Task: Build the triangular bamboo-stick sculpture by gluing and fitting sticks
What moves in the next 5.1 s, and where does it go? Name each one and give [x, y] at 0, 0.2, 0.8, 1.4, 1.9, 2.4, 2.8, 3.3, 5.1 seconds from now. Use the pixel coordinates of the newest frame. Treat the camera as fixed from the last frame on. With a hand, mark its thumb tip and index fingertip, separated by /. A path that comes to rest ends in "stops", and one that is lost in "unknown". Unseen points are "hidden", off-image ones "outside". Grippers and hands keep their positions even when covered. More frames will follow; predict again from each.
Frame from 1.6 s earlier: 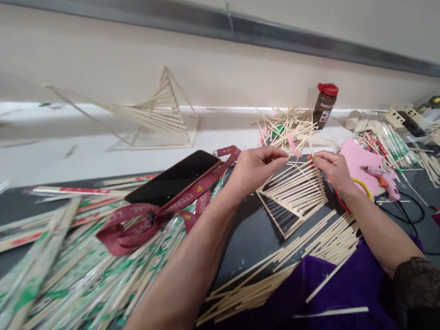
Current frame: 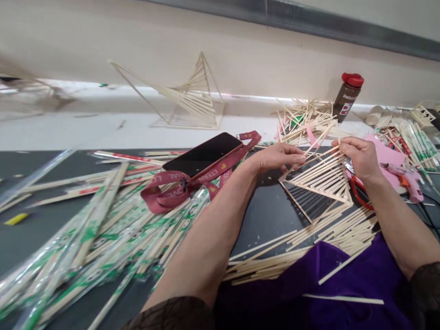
pink hot glue gun: [408, 179] [408, 179] [408, 179] [408, 179] [408, 179] [408, 179] [408, 179] [417, 176] [399, 104]
left hand: [307, 160]/[309, 161] [308, 167]/[311, 165] [312, 168]/[316, 165] [316, 168]/[311, 168] [317, 169]/[311, 168] [319, 171]/[312, 164] [316, 169]/[309, 162] [317, 167]/[311, 167] unknown
right hand: [337, 146]/[333, 144] [337, 147]/[332, 144] [335, 146]/[329, 145] [338, 141]/[327, 150] [333, 146]/[327, 153] [344, 138]/[338, 145] [414, 166]/[407, 170] [417, 182]/[417, 187] outside/[409, 75]

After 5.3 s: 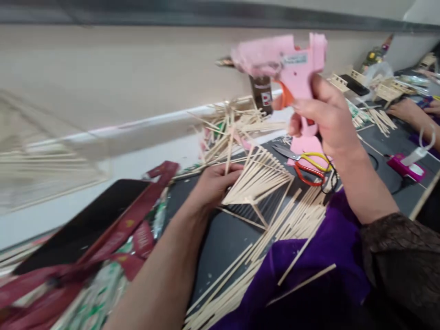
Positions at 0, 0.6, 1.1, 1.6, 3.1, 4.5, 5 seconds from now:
pink hot glue gun: [289, 69] [294, 115] [287, 119] [283, 122] stops
right hand: [289, 100]/[284, 84] [300, 134]/[296, 129] [295, 136]/[295, 136] [292, 138]/[295, 138] [292, 138]/[290, 135] [293, 138]/[297, 138] [293, 137]/[293, 137]

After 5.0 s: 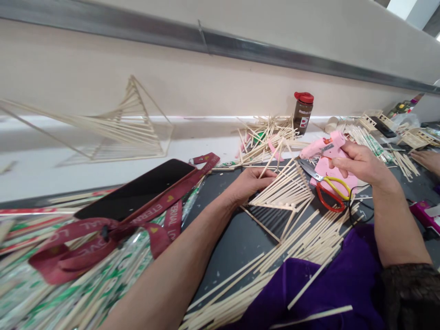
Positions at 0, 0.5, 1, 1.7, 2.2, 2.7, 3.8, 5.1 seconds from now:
pink hot glue gun: [329, 148] [332, 146] [340, 136] [347, 141] [365, 166] [356, 169] [360, 171] [360, 171]
right hand: [332, 162]/[331, 162] [332, 160]/[332, 161] [341, 152]/[336, 150] [352, 141]/[346, 144] [363, 166]/[363, 170] [357, 171]/[365, 177] [295, 163]/[290, 162] [293, 160]/[288, 164]

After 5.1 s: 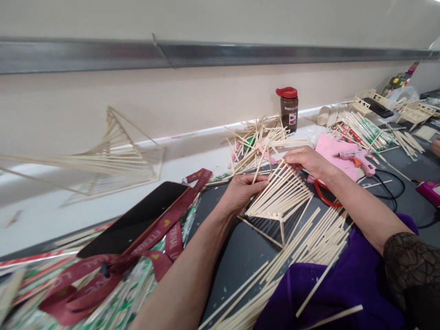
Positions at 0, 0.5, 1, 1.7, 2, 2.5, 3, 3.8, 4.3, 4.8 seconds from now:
left hand: [273, 185]/[270, 183] [273, 186]/[270, 184] [273, 186]/[270, 184] [274, 186]/[271, 184] [274, 186]/[271, 183] [267, 185]/[270, 184] [257, 185]/[263, 180] [246, 218]/[250, 214] [249, 215]/[251, 217] [249, 218]/[253, 217]
right hand: [284, 161]/[280, 166] [285, 158]/[280, 162] [282, 158]/[281, 168] [283, 159]/[284, 170] [283, 159]/[284, 170] [284, 159]/[289, 170] [285, 159]/[284, 166] [288, 159]/[285, 160] stops

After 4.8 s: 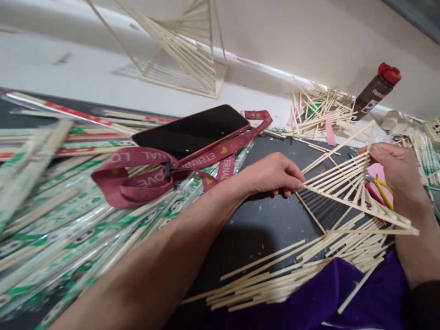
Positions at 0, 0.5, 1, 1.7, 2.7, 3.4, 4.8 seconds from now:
triangular bamboo-stick sculpture: [345, 185] [342, 185] [345, 186] [338, 185] [332, 180] [333, 177] [335, 183]
left hand: [303, 188]/[303, 188] [303, 187]/[301, 189] [301, 187]/[300, 187] [304, 187]/[299, 187] [302, 186]/[297, 184] [306, 187]/[300, 183] [297, 203]/[287, 199]
right hand: [368, 150]/[361, 151] [365, 149]/[356, 153] [365, 149]/[357, 153] [364, 149]/[355, 154] [411, 154]/[403, 162] [398, 232]/[398, 211] [391, 192]/[383, 184]

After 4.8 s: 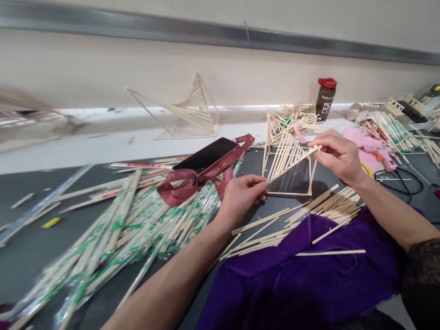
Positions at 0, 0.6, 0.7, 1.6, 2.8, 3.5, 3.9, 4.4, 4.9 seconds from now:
triangular bamboo-stick sculpture: [289, 160] [290, 155] [290, 155] [295, 154] [304, 155] stops
left hand: [272, 183]/[268, 185] [285, 185]/[283, 187] [286, 185]/[284, 187] [290, 186]/[289, 189] [299, 177]/[290, 166] [310, 172]/[306, 172] stops
right hand: [316, 153]/[308, 150] [321, 143]/[314, 140] [322, 143]/[315, 140] [298, 192]/[298, 187] [307, 183]/[307, 183] [312, 182]/[308, 181] [321, 182]/[313, 185] [321, 189]/[318, 192] [348, 180]/[347, 187]

